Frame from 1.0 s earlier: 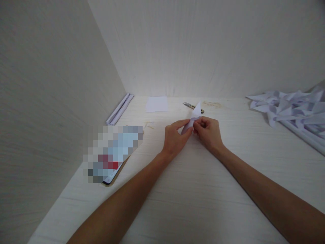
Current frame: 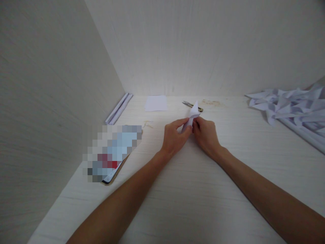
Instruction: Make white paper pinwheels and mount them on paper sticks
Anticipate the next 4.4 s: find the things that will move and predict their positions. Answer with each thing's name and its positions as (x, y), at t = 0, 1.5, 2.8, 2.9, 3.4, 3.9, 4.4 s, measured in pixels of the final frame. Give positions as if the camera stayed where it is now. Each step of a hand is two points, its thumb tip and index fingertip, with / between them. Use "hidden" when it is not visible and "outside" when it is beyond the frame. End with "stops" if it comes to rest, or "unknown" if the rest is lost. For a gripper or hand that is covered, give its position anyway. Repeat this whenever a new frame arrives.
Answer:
left hand: (189, 126)/(192, 119) (184, 122)/(189, 120) (188, 122)/(189, 119) (188, 122)/(188, 119) (186, 121)/(189, 121) (187, 122)/(190, 124) (183, 119)/(188, 120)
right hand: (194, 122)/(190, 127) (190, 121)/(191, 128) (188, 118)/(195, 130) (188, 119)/(194, 130) (187, 122)/(192, 130) stops

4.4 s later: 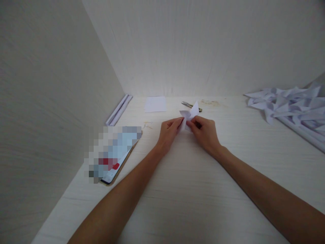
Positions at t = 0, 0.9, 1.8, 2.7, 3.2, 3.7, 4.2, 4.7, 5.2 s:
white paper pinwheel head: (188, 117) (190, 122) (188, 125) (186, 122) (188, 122) (187, 122) (185, 121) (187, 122) (194, 117)
left hand: (182, 119)/(187, 120) (185, 120)/(184, 120) (185, 120)/(183, 121) (182, 119)/(182, 121) (185, 122)/(184, 121) (186, 124)/(185, 122) (188, 125)/(187, 122) (190, 127)/(188, 124) (183, 120)/(181, 120)
right hand: (187, 122)/(193, 129) (185, 126)/(188, 132) (186, 121)/(190, 135) (186, 120)/(188, 131) (189, 120)/(191, 126) (186, 123)/(190, 130) (195, 118)/(189, 120) (188, 129)/(188, 123) (192, 123)/(190, 118)

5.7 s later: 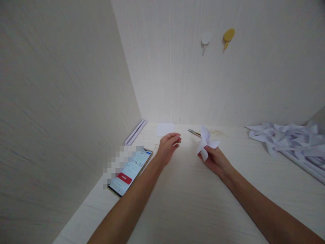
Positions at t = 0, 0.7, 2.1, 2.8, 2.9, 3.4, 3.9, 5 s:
white paper pinwheel head: (206, 142) (205, 139) (205, 139) (202, 140) (201, 140) (199, 141) (198, 141) (180, 135)
left hand: (181, 136)/(180, 137) (139, 129)/(140, 130) (192, 154)/(190, 149) (193, 156)/(194, 152) (192, 156)/(194, 152) (194, 156)/(196, 153) (195, 157)/(195, 153) (185, 151)/(181, 146)
right hand: (201, 145)/(204, 141) (202, 141)/(204, 140) (203, 142)/(202, 142) (200, 142)/(200, 142) (200, 143)/(200, 142) (199, 142)/(197, 141) (199, 142)/(198, 142) (187, 175)/(195, 180)

